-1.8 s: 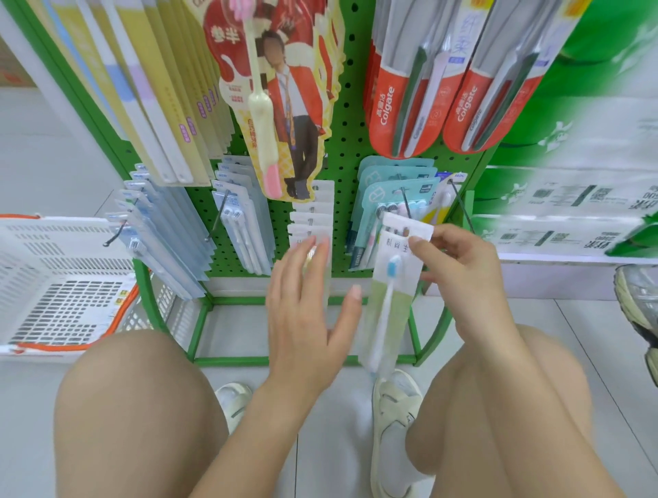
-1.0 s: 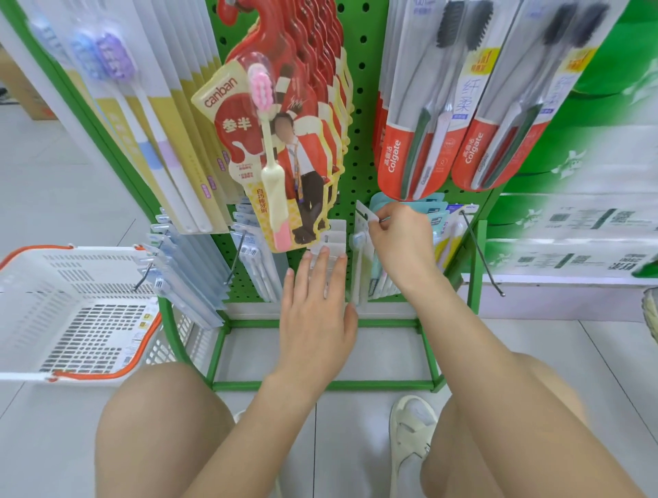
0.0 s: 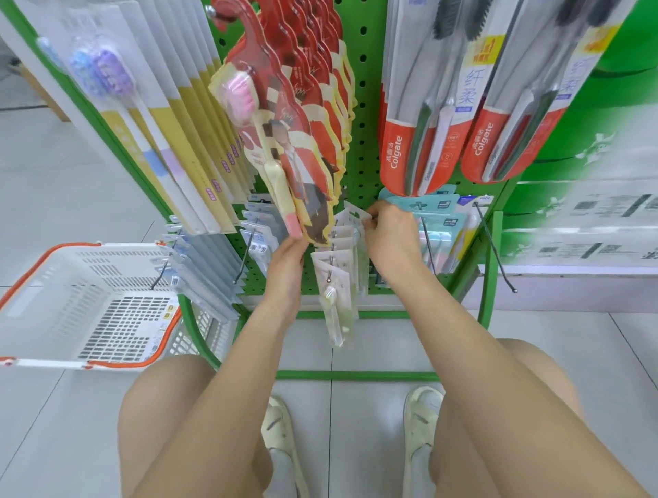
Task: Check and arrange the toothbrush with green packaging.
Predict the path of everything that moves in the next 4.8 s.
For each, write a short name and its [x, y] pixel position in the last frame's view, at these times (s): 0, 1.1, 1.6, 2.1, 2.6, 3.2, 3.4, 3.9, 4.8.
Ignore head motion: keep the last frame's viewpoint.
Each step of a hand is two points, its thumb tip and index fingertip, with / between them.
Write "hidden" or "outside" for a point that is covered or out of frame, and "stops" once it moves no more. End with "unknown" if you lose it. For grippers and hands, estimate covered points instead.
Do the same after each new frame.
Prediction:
green single toothbrush pack: [357, 246] [361, 243] [360, 241] [359, 218] [361, 227] [358, 224] [347, 215] [346, 215] hidden
green single toothbrush pack: [334, 298] [334, 298] hidden hidden hidden hidden hidden hidden [337, 275]
left hand: [308, 237]/[322, 230] [282, 265]/[290, 254] [366, 280]/[350, 248] [375, 259]/[353, 208] [368, 260]/[345, 214] [364, 276]/[344, 235] [365, 278]/[346, 238] [365, 277]/[347, 231] [357, 310]/[346, 258]
right hand: [380, 219]/[371, 219] [373, 208]/[368, 206] [373, 209]/[366, 205] [376, 208]/[369, 203] [375, 202]/[369, 201] [374, 205]/[365, 202] [361, 209]/[353, 205] [363, 210]/[355, 199] [353, 245]/[357, 228]

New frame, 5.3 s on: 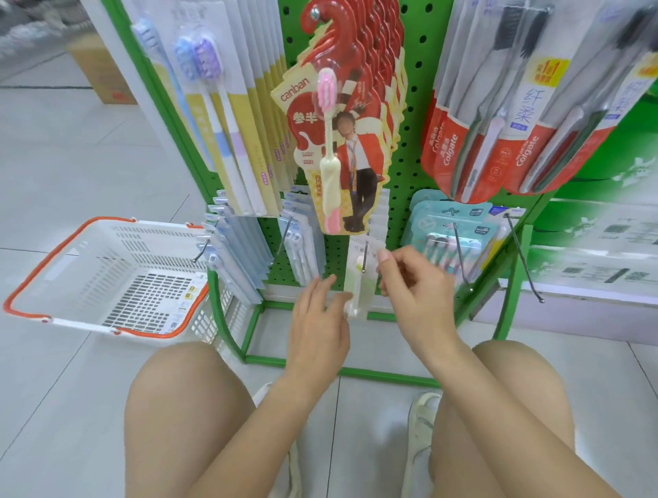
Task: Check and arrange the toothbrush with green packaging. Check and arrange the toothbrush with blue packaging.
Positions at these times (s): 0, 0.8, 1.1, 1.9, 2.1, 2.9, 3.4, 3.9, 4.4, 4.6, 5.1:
blue twin toothbrush pack: [297, 249] [292, 254] [284, 278] [283, 354] [276, 350] [276, 338] [286, 341] [283, 338] [269, 341] [271, 339] [270, 345]
left hand: [331, 316]/[344, 295] [264, 248]/[274, 241] [258, 251]/[256, 233] [281, 318]/[290, 309] [267, 311]/[278, 304] [271, 294]/[257, 299] [262, 289]/[255, 307] [262, 288]/[272, 300] [254, 293]/[269, 290] [249, 291]/[265, 289] [240, 275]/[257, 292]
right hand: [380, 249]/[379, 274] [301, 229]/[306, 228] [295, 247]/[298, 247] [288, 286]/[287, 293] [275, 289]/[271, 294] [273, 301]/[263, 298] [264, 325]/[252, 315] [269, 340]/[257, 295] [254, 317]/[261, 295] [272, 300]/[273, 297] [267, 317]/[265, 317]

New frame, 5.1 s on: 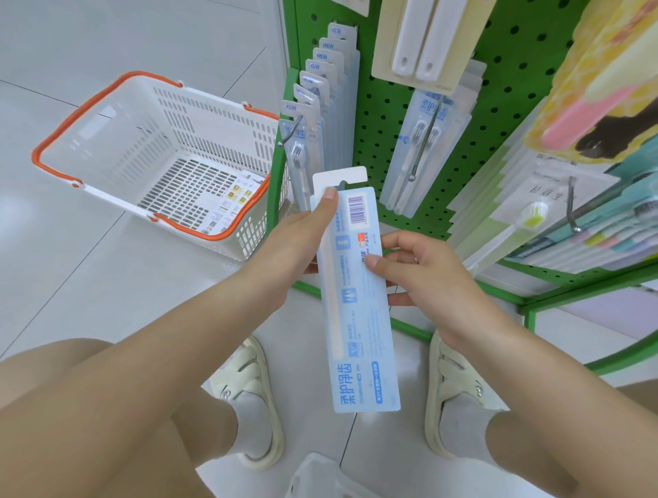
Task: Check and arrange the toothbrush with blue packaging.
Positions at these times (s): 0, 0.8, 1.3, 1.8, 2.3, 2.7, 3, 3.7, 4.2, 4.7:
blue twin toothbrush pack: [356, 293] [368, 276] [356, 274] [405, 242] [407, 241] [406, 219] [417, 214] [411, 215] [415, 220] [420, 202]
blue twin toothbrush pack: [421, 153] [421, 153] [421, 153] [421, 153] [421, 153] [421, 153] [443, 117] [455, 168] [486, 257] [409, 362]
left hand: [339, 184]/[356, 217] [395, 287]/[387, 232] [354, 288]/[361, 272] [384, 256]/[395, 229] [387, 238]/[400, 210] [393, 223]/[399, 205] [399, 222]/[407, 205] [398, 218]/[403, 200] [397, 221]/[407, 202] [354, 220]/[352, 193]
right hand: [365, 256]/[360, 255] [367, 241]/[371, 232] [396, 211]/[404, 198] [413, 204]/[410, 206] [446, 193]/[435, 199] [448, 155]/[465, 129] [448, 116]/[470, 96] [468, 137]/[463, 138] [483, 218]/[488, 216] [428, 248]/[420, 251]

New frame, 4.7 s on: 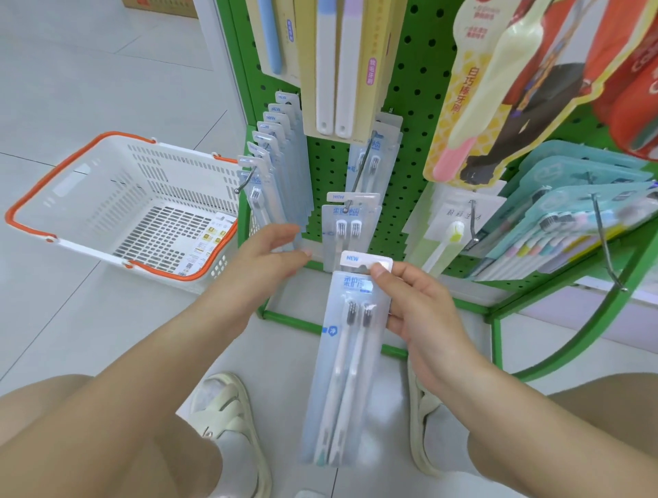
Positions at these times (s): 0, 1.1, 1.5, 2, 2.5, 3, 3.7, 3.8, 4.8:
blue twin toothbrush pack: [347, 359] [291, 295] [296, 300] [260, 246] [287, 241] [278, 212] [221, 202] [237, 208] [245, 239]
left hand: [307, 248]/[305, 226] [288, 258]/[290, 246] [302, 260]/[265, 289] [228, 184]/[212, 242] [284, 237]/[287, 248] [270, 218]/[276, 229] [256, 217]/[266, 195] [258, 219]/[275, 201] [214, 170]/[240, 176]
right hand: [368, 266]/[361, 269] [316, 279]/[300, 260] [311, 280]/[290, 263] [295, 291]/[300, 310] [313, 274]/[306, 256] [316, 294]/[314, 233] [311, 281]/[323, 230] [311, 299]/[309, 261] [306, 312]/[296, 294]

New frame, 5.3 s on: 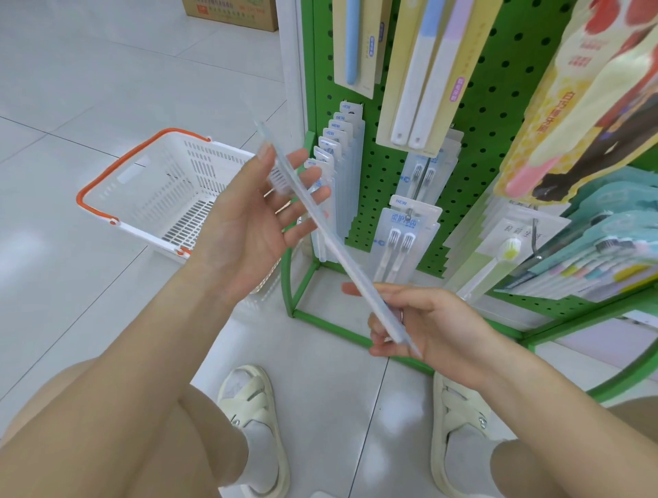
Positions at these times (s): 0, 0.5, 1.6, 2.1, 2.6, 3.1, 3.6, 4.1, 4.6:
blue twin toothbrush pack: [334, 241] [377, 288] [453, 262] [431, 230] [422, 205] [423, 195] stops
blue twin toothbrush pack: [424, 177] [424, 177] [424, 177] [424, 177] [424, 177] [424, 177] [425, 175] [436, 179] [437, 260]
left hand: [291, 147]/[313, 159] [386, 254]/[370, 237] [402, 202]/[416, 206] [402, 206]/[415, 210] [400, 205]/[407, 198] [400, 202]/[409, 182] stops
right hand: [376, 302]/[339, 295] [425, 238]/[404, 239] [481, 275]/[483, 256] [453, 231]/[452, 214] [434, 208]/[418, 204] [451, 180]/[458, 168] [435, 157]/[437, 148] [441, 175]/[439, 168] [455, 232]/[454, 218]

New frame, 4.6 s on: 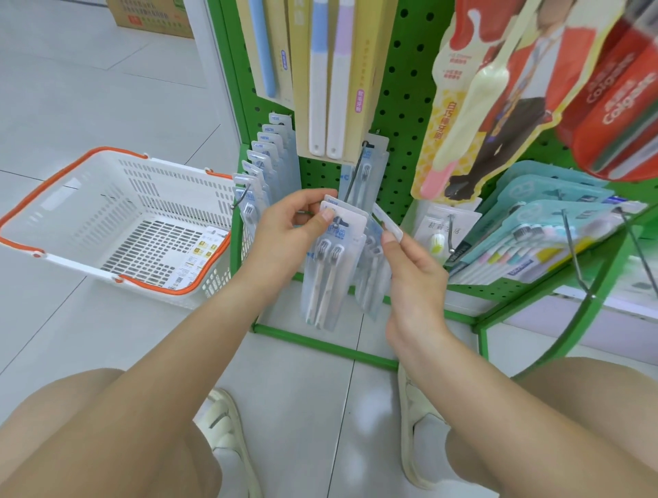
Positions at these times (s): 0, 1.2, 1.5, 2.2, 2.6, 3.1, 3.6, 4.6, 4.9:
blue twin toothbrush pack: [331, 264] [331, 242] [332, 235] [332, 235] [332, 235] [332, 235] [332, 235] [332, 235] hidden
blue twin toothbrush pack: [376, 262] [329, 301] [317, 305] [313, 299] [308, 284] [294, 231] [255, 230] [232, 199] [232, 199]
left hand: [331, 209]/[339, 188] [323, 243]/[339, 237] [294, 228]/[313, 229] [272, 206]/[291, 211] [248, 193]/[268, 197] [281, 205]/[274, 238] [198, 155]/[203, 217] [301, 225]/[314, 232] [276, 228]/[285, 219]
right hand: [386, 235]/[385, 220] [345, 221]/[336, 217] [324, 223]/[314, 235] [304, 263]/[292, 251] [295, 276]/[290, 271] [304, 265]/[304, 260] [293, 306]/[312, 315] [324, 265]/[298, 222] [318, 243]/[317, 211]

